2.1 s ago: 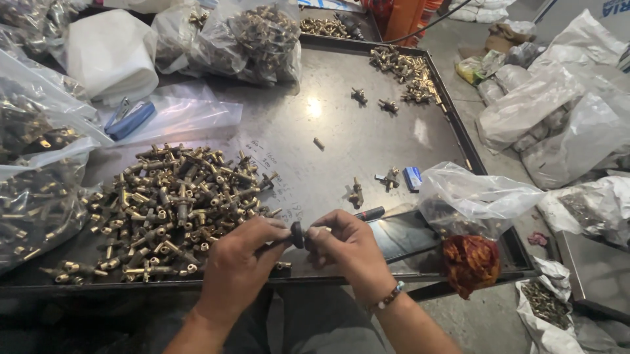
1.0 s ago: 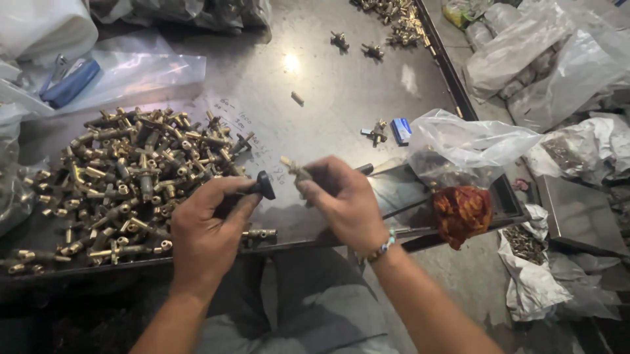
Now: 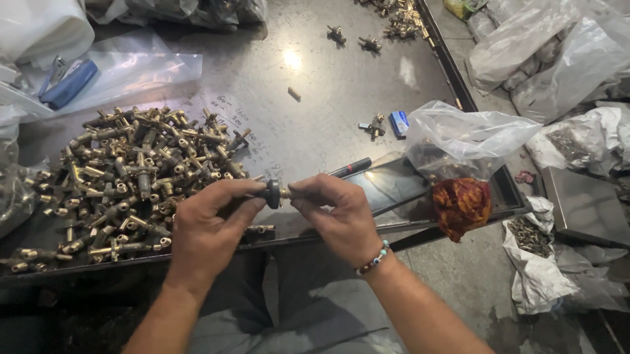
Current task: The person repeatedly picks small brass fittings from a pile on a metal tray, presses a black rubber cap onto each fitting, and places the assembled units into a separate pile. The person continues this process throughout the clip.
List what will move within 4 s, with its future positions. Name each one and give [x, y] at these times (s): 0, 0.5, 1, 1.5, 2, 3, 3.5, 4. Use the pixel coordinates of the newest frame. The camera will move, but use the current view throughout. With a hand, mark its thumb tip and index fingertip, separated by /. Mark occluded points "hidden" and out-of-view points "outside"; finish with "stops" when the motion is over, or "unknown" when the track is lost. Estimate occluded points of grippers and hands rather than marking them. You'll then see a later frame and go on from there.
black round cap: [272, 194] [269, 191] [258, 181] [264, 183] [266, 186] [268, 192] [268, 199] [278, 207]
brass valve fitting: [288, 194] [287, 192] [310, 172] hidden hidden hidden hidden hidden
brass valve fitting: [375, 126] [375, 126] [375, 126] [373, 126] [372, 125] [288, 191] [280, 199] [297, 209]
left hand: [261, 200]/[261, 184] [257, 201]/[257, 184] [254, 194]/[248, 183] [251, 195]/[246, 181] [256, 196]/[249, 184] [256, 200]/[254, 187] [254, 199]/[259, 189] [263, 216]/[260, 201]
right hand: [297, 204]/[292, 190] [295, 201]/[292, 189] [321, 176]/[314, 170] [366, 124]/[367, 107] [368, 137]/[372, 125] [298, 200]/[292, 187] [289, 216]/[286, 199] [308, 203]/[300, 198]

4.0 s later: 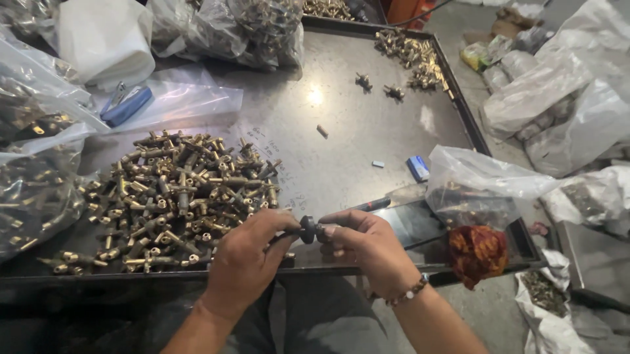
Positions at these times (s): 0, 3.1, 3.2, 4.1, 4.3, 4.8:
black round cap: [307, 229] hidden hidden [328, 134] [305, 166] [263, 214]
bunch of brass fittings: [411, 59] [345, 139] [342, 140] [338, 160] stops
right hand: [332, 227]/[323, 223] [358, 106]/[362, 97] [372, 99]/[382, 85] [348, 149]/[348, 139] [337, 146]/[337, 136] [316, 141]/[321, 130]

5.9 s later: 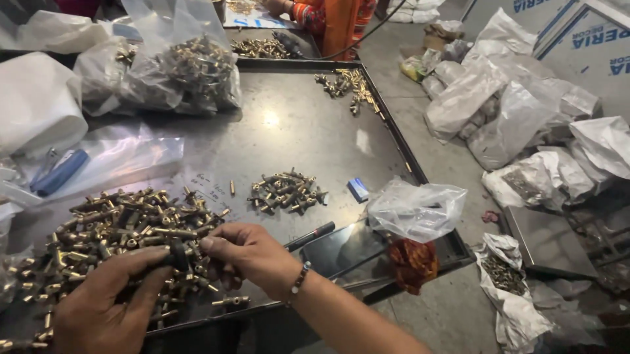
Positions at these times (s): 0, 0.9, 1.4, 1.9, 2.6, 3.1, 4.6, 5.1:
black round cap: [178, 256] [184, 276] [135, 273] [167, 263] [199, 231] [205, 251] [144, 273] [189, 269]
brass valve fitting: [197, 253] [199, 265] hidden hidden hidden hidden hidden hidden
brass valve fitting: hidden hidden hidden [234, 174] [219, 231] [219, 247] hidden hidden
left hand: [166, 274]/[159, 251] [166, 299]/[163, 279] [122, 290]/[110, 274] [154, 282]/[146, 266] [189, 248]/[183, 230] [190, 269]/[188, 249] [135, 293]/[123, 275] [178, 287]/[171, 270]
right hand: [209, 240]/[208, 253] [202, 258]/[209, 280] [255, 183]/[244, 174] [238, 184]/[242, 178] [234, 221]/[229, 233] [230, 235]/[228, 248] [245, 221]/[236, 200] [264, 224]/[265, 212]

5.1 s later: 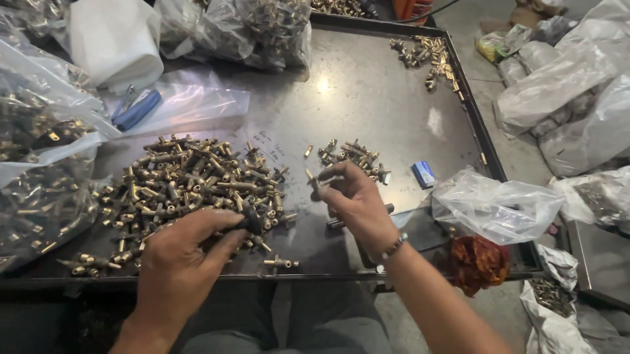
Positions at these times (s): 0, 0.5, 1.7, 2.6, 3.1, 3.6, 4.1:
black round cap: [252, 219] [280, 224] [198, 201] [275, 218] [272, 233] [264, 229] [211, 211]
brass valve fitting: [315, 184] [298, 221] hidden hidden hidden hidden hidden
brass valve fitting: hidden hidden hidden [294, 215] [285, 232] [281, 224] hidden
left hand: [241, 233]/[236, 217] [269, 239]/[267, 220] [190, 218]/[181, 200] [259, 228]/[255, 209] [259, 242]/[262, 230] [248, 241]/[248, 225] [203, 228]/[196, 211]
right hand: [321, 191]/[322, 180] [312, 214]/[309, 226] [299, 172]/[295, 143] [309, 213]/[300, 211] [295, 232]/[286, 226] [287, 212]/[288, 236] [320, 155]/[342, 154]

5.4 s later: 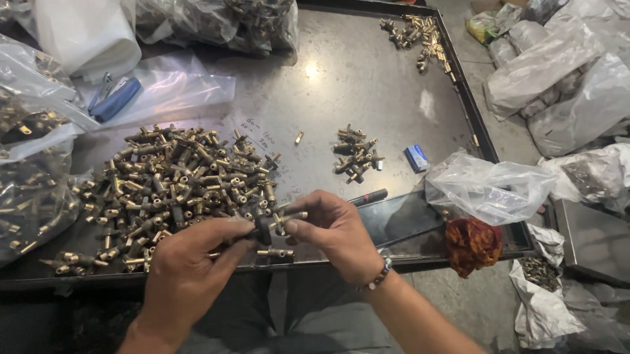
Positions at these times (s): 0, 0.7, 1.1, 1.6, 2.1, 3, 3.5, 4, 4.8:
black round cap: [262, 229] [264, 239] [268, 246] [255, 255] [191, 204] [266, 216] [267, 221] [265, 231] [212, 208]
brass valve fitting: [282, 220] [279, 239] [282, 244] [270, 255] [239, 194] hidden hidden hidden hidden
brass valve fitting: hidden hidden hidden hidden hidden [303, 195] [289, 216] [281, 227] hidden
left hand: [248, 246]/[246, 226] [247, 256]/[247, 235] [251, 260]/[252, 243] [240, 262]/[245, 252] [182, 223]/[173, 204] [252, 232]/[248, 215] [255, 236]/[252, 217] [250, 242]/[251, 226] [199, 226]/[192, 210]
right hand: [293, 225]/[292, 212] [293, 247]/[291, 233] [289, 249]/[287, 241] [279, 258]/[276, 247] [267, 199]/[262, 165] [318, 192]/[314, 180] [302, 220]/[299, 208] [291, 231]/[289, 222] [337, 142]/[335, 127]

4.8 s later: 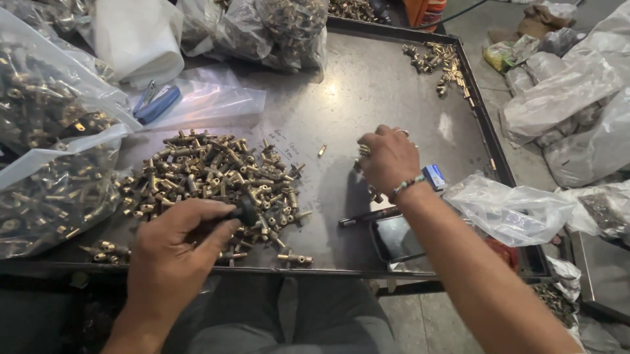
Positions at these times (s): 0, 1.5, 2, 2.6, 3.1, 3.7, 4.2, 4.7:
black round cap: [246, 209] [287, 233] [294, 223] [298, 231] [289, 229] [230, 194] [269, 215] [291, 209]
brass valve fitting: hidden [332, 180] [309, 213] [311, 230] [302, 226] hidden hidden hidden
brass valve fitting: hidden hidden [358, 165] [358, 165] [358, 165] [358, 165] [353, 164] [316, 203]
left hand: [233, 225]/[228, 209] [276, 244]/[273, 228] [283, 235]/[280, 217] [284, 244]/[282, 224] [276, 241]/[278, 227] [220, 211]/[213, 194] [257, 228]/[253, 212] [277, 223]/[277, 204]
right hand: [359, 156]/[358, 141] [332, 192]/[338, 183] [323, 204]/[317, 213] [318, 222]/[315, 225] [310, 228]/[306, 233] [311, 178]/[306, 159] [351, 168]/[364, 164] [333, 208]/[328, 199]

